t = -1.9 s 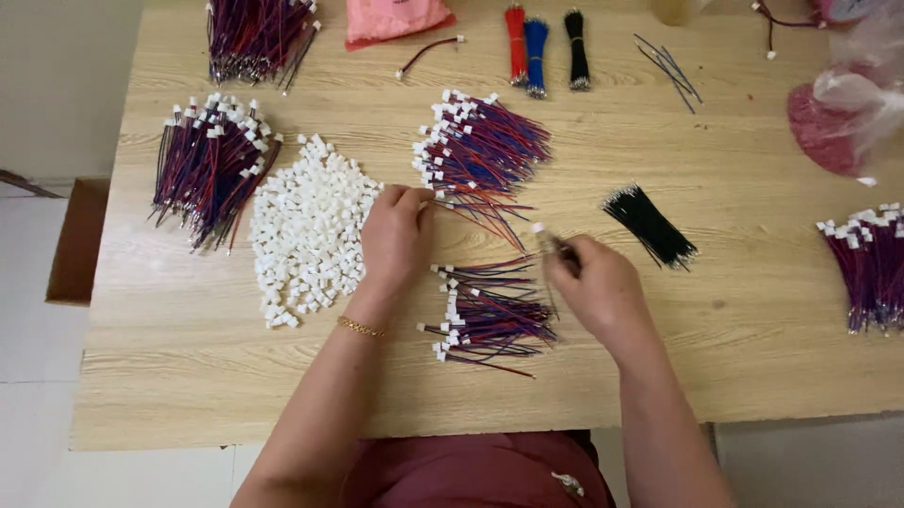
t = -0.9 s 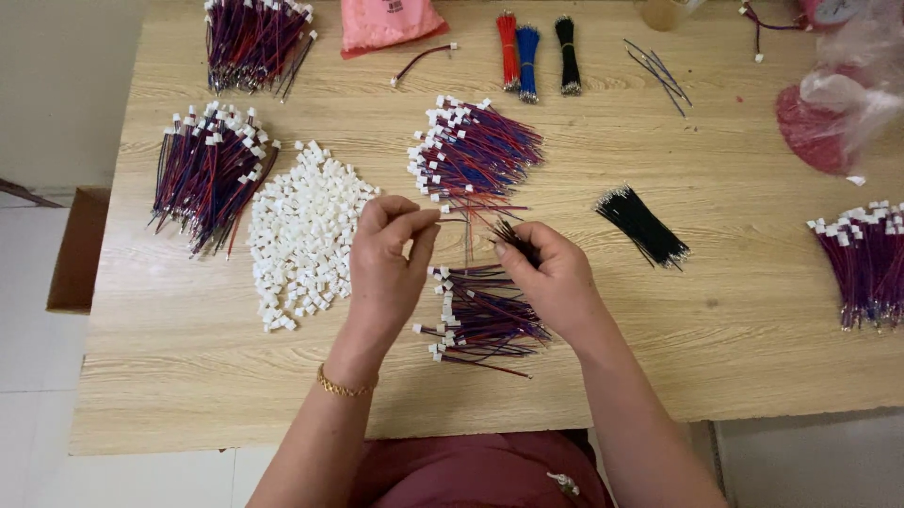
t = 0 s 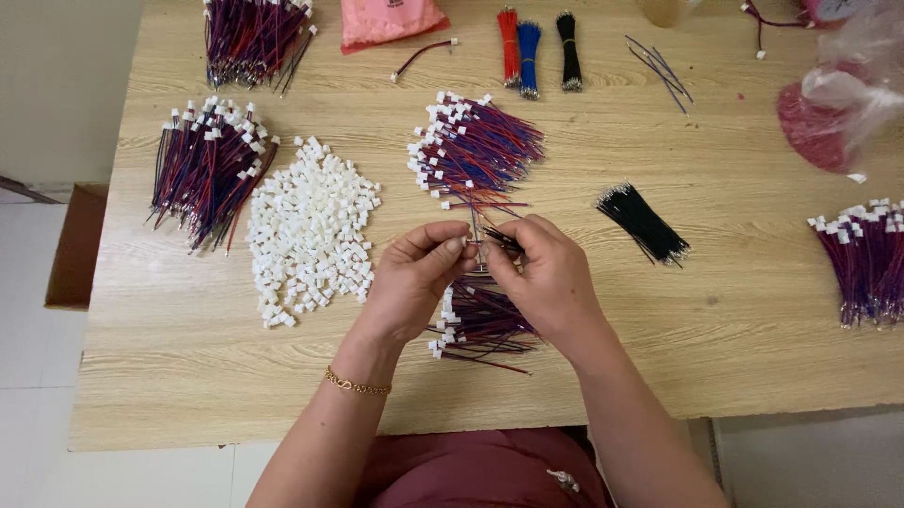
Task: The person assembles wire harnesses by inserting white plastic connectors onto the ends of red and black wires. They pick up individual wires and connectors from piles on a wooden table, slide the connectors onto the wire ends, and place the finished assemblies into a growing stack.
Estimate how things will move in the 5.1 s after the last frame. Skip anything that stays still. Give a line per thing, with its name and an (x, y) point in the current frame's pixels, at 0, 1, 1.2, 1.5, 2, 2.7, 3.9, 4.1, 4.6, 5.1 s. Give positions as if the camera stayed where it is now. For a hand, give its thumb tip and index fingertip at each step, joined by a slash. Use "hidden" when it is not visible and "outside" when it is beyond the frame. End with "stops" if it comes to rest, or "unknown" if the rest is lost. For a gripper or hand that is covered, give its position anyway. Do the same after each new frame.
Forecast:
small bunch of black wires: (507, 244) (503, 248) (501, 250) (539, 227) (557, 212) (555, 215) (544, 237) (543, 238) (539, 238) (530, 238)
white connector with red and blue wires: hidden hidden hidden hidden (487, 194) (484, 187) (505, 244) stops
left hand: (458, 242)/(465, 228) (469, 250)/(474, 238) (470, 252)/(475, 243) (451, 253)/(456, 242) (487, 187)/(472, 174) (489, 160)/(489, 150) (496, 234)/(501, 227) (492, 230)/(499, 222) (484, 229)/(494, 220) (484, 235)/(493, 227)
right hand: (485, 244)/(494, 236) (484, 250)/(491, 244) (481, 252)/(490, 246) (525, 219)/(517, 226) (550, 216)/(540, 221) (551, 221)/(545, 221) (519, 234)/(516, 234) (517, 239)/(517, 239) (509, 246)/(513, 241) (508, 245)/(517, 243)

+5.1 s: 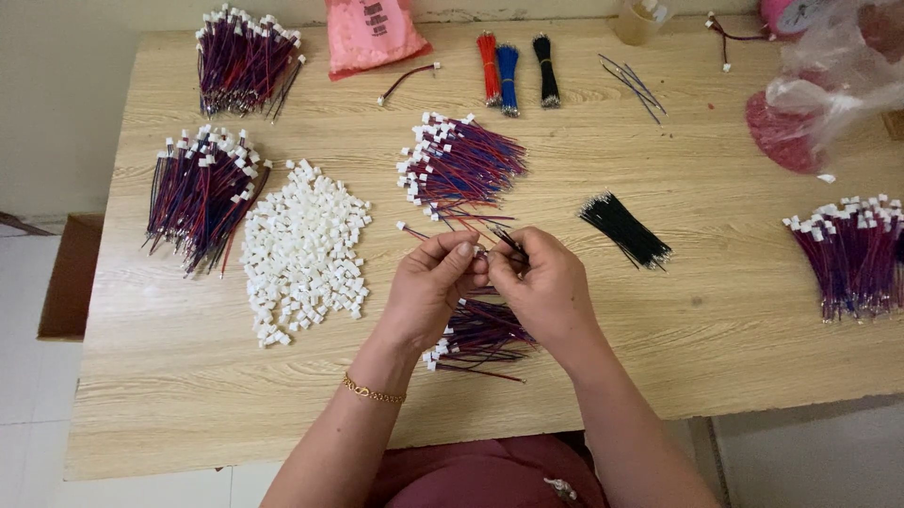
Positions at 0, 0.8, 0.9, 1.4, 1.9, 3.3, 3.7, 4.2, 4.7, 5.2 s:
small bunch of black wires: (511, 247) (538, 217) (528, 219) (504, 253) (500, 257) (480, 260) (507, 246) (512, 253) (504, 257) (512, 244)
white connector with red and blue wires: (486, 254) (470, 276) (470, 276) (470, 276) hidden hidden hidden hidden hidden hidden
white connector with red and blue wires: (420, 234) (420, 234) (428, 247) (435, 261) (457, 262) (466, 267) (471, 278) (473, 278) (473, 278) hidden
white connector with red and blue wires: hidden (466, 248) (466, 248) (466, 248) (466, 248) (466, 248) (466, 248) (473, 249) (464, 263) (445, 216)
left hand: (469, 246)/(477, 238) (406, 260)/(409, 247) (402, 239)/(402, 222) (400, 249)/(403, 244) (440, 261)/(449, 249) (449, 270)/(456, 260) (446, 283)/(453, 274) (447, 243)/(449, 235) (443, 268)/(441, 248) (416, 209)/(418, 196)
right hand: (491, 254)/(499, 252) (531, 224)/(517, 227) (523, 226)/(510, 233) (485, 254)/(483, 248) (479, 258)/(478, 255) (469, 268)/(475, 263) (493, 244)/(486, 258) (490, 248)/(490, 251) (486, 254)/(482, 246) (502, 244)/(496, 240)

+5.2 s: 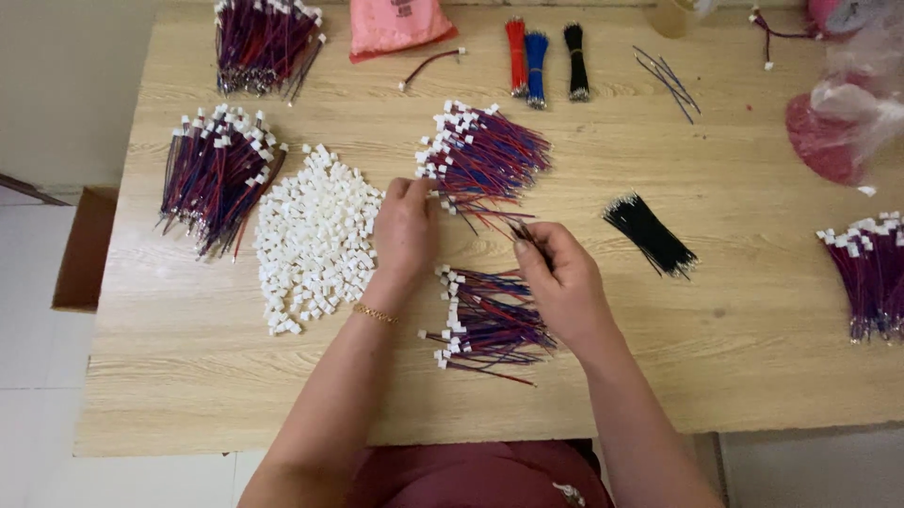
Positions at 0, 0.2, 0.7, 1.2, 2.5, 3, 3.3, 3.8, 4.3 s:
small bunch of black wires: (534, 244) (536, 244) (535, 243) (529, 251) (525, 257) stops
white connector with red and blue wires: hidden hidden (456, 176) (484, 235) (498, 254) stops
left hand: (434, 201)/(437, 187) (428, 172)/(425, 156) (441, 174)/(438, 167) (466, 228)/(470, 222) (482, 253)/(485, 240) stops
right hand: (524, 244)/(517, 240) (523, 244)/(518, 243) (521, 243)/(517, 241) (508, 242)/(506, 246) (513, 251)/(512, 248) (506, 254)/(512, 254) stops

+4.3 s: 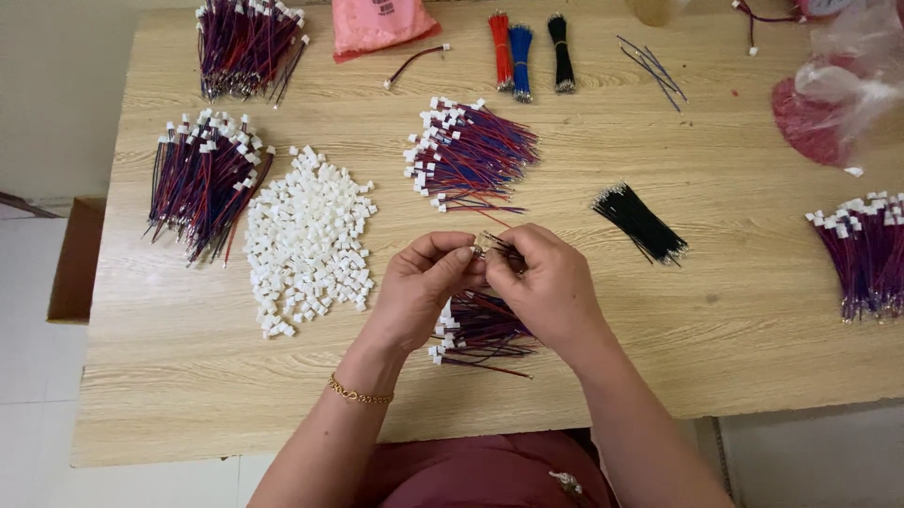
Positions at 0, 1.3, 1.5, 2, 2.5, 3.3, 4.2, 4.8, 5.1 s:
small bunch of black wires: (508, 253) (527, 234) (524, 240) (516, 250) (519, 246) (517, 247) (545, 215) (519, 243) (523, 243)
white connector with red and blue wires: (482, 209) (480, 210) (478, 215) (483, 246) (483, 248) (487, 250) (475, 248) stops
left hand: (467, 252)/(471, 240) (443, 214)/(441, 211) (445, 221)/(447, 215) (469, 244)/(473, 232) (465, 248)/(473, 237) (467, 250)/(475, 240) (438, 227)/(438, 215) (440, 191)/(439, 187) (445, 199)/(454, 190)
right hand: (488, 252)/(496, 252) (517, 232)/(512, 235) (508, 236)/(502, 235) (494, 245)/(493, 240) (497, 249)/(499, 245) (496, 246)/(502, 245) (531, 217)/(515, 218) (499, 239)/(493, 231) (498, 242)/(499, 237)

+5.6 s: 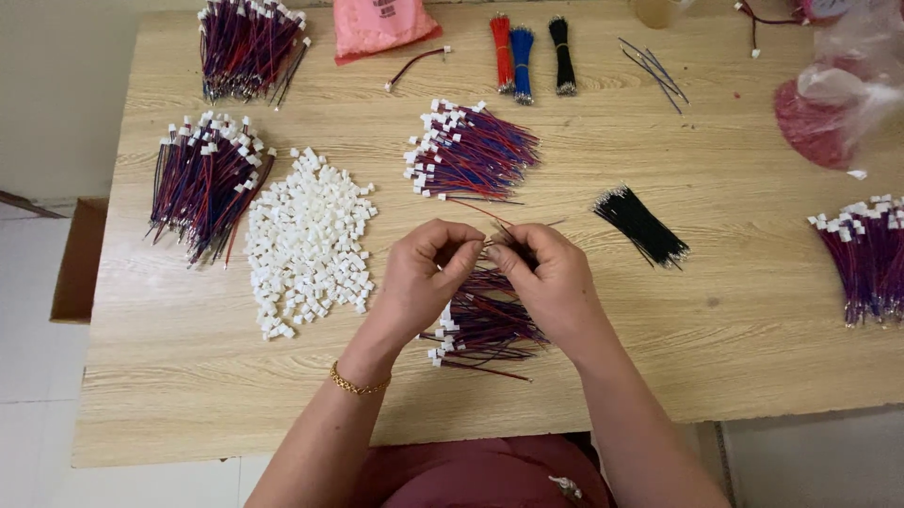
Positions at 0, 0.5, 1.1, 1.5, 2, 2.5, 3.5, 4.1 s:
small bunch of black wires: (520, 248) (519, 247) (507, 254) (507, 253) (505, 253) (505, 255) (524, 230) (531, 240)
white connector with red and blue wires: (497, 237) (495, 241) (482, 252) stops
left hand: (478, 242)/(481, 238) (464, 240)/(474, 234) (463, 246)/(473, 242) (465, 247)/(477, 244) (470, 246)/(480, 242) (479, 249)/(488, 246) (453, 207)/(443, 194) (449, 213)/(450, 207)
right hand: (492, 247)/(495, 243) (499, 240)/(503, 241) (493, 252)/(495, 249) (493, 254)/(499, 249) (491, 255)/(496, 254) (488, 255)/(492, 254) (514, 229)/(513, 238) (504, 239)/(502, 239)

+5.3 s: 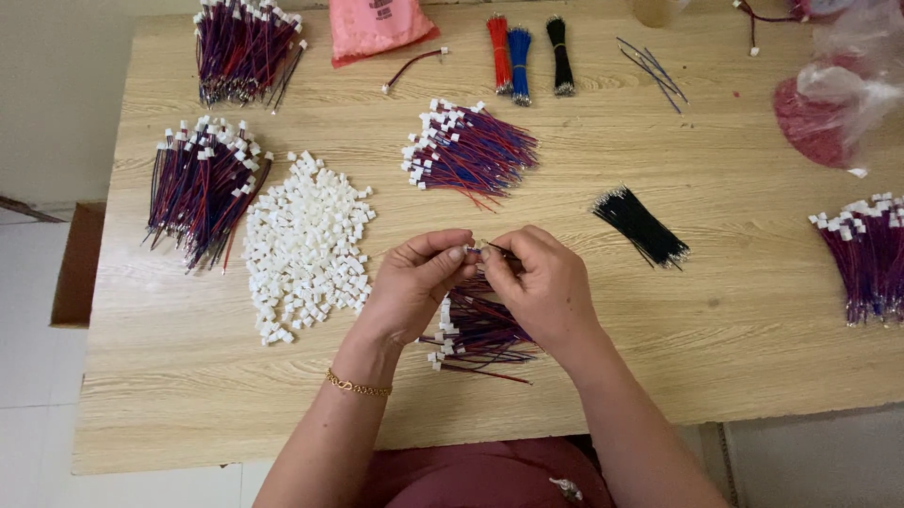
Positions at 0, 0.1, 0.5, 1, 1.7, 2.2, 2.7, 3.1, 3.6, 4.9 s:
small bunch of black wires: (506, 257) (506, 257) (502, 257) (510, 229) (519, 231) (516, 243) (513, 247) (509, 254) (502, 256) (513, 227)
white connector with red and blue wires: hidden hidden hidden hidden (433, 164) (451, 214) (477, 245) (482, 254) (480, 253) (471, 237)
left hand: (463, 253)/(467, 238) (463, 252)/(467, 238) (467, 255)/(470, 242) (432, 214)/(435, 198) (412, 165)/(407, 150) (435, 220)/(434, 209) (450, 238)/(460, 230) (459, 245)/(471, 238) (467, 248)/(476, 243) (419, 145)/(417, 129)
right hand: (487, 249)/(491, 254) (487, 250)/(491, 256) (484, 252)/(488, 257) (501, 228)/(494, 229) (502, 233)/(499, 230) (493, 233)/(486, 232) (495, 247)/(497, 244) (492, 252)/(494, 253) (485, 253)/(492, 256) (500, 223)/(496, 220)

